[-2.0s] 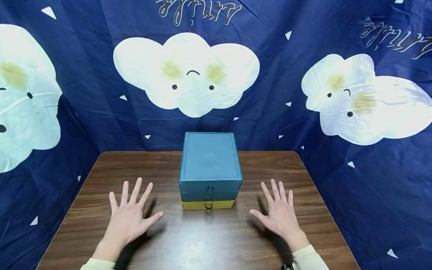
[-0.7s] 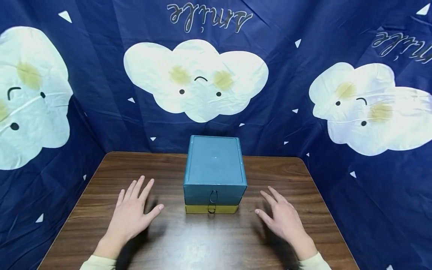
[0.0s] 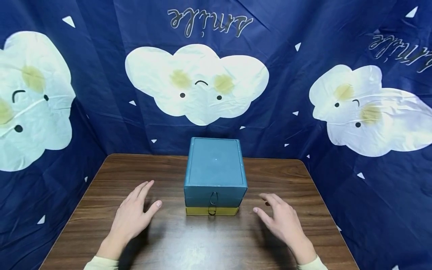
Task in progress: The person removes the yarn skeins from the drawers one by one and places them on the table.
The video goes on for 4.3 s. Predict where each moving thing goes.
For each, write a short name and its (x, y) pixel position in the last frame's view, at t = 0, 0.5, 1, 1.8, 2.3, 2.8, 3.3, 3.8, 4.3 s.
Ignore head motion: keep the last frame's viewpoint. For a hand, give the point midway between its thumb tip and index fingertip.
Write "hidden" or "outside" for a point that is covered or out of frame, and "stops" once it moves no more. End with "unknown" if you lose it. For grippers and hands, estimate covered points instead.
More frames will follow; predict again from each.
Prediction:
left hand: (150, 192) (150, 190) (152, 186) (160, 181) (165, 180) (170, 175) (175, 173) (179, 171) (180, 172)
right hand: (252, 203) (246, 206) (241, 207) (229, 208) (221, 208) (212, 206) (206, 207) stops

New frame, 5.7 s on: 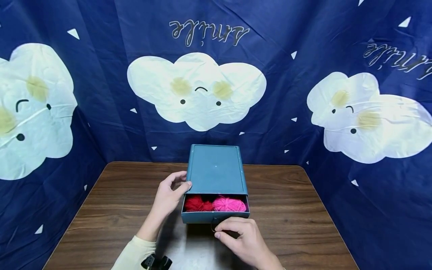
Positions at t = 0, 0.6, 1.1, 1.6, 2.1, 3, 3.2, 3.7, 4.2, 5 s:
right hand: (209, 234) (215, 238) (213, 249) (217, 246) (223, 239) (225, 216) (222, 215) (220, 212) (216, 216) (217, 209)

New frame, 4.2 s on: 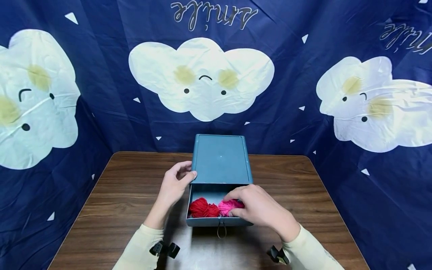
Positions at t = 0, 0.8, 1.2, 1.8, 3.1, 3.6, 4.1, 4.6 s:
pink yarn skein: (234, 207) (232, 205) (233, 200) (240, 196) (267, 185) (268, 186) (265, 184) (262, 191)
right hand: (220, 208) (221, 201) (223, 194) (233, 190) (260, 178) (261, 180) (258, 180) (256, 184)

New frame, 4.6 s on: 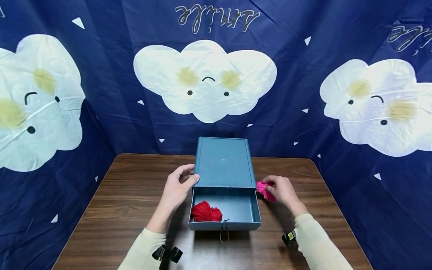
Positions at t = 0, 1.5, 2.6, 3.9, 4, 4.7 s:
pink yarn skein: (267, 191) (269, 187) (282, 189) stops
left hand: (191, 172) (195, 167) (193, 179) (200, 172) (201, 171) (198, 175)
right hand: (259, 185) (262, 180) (262, 183) (259, 177) (257, 178) (242, 197)

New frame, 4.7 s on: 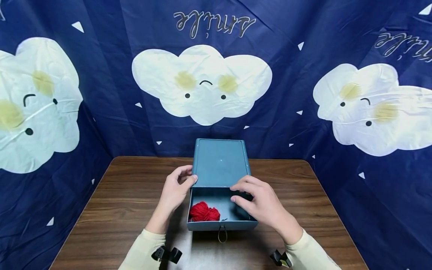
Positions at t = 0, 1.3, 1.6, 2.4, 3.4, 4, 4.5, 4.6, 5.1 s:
red yarn skein: (204, 212) (204, 212) (204, 212) (204, 212) (205, 213) (207, 211) (217, 204) (220, 203) (235, 193)
right hand: (225, 196) (205, 210) (204, 212) (204, 215) (207, 212) (212, 210) (222, 204) (225, 202) (242, 193)

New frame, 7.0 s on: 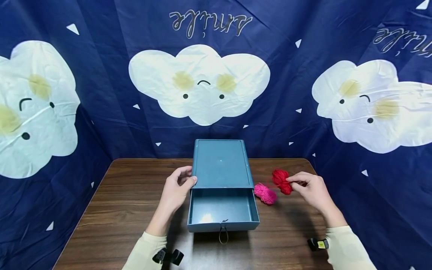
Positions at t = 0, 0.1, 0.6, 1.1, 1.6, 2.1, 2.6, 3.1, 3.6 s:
red yarn skein: (282, 181) (283, 183) (286, 186) (283, 189) (282, 192) (282, 193) (282, 197) stops
right hand: (285, 183) (286, 184) (287, 187) (284, 190) (284, 192) (283, 193) (284, 193) (282, 195) (277, 197)

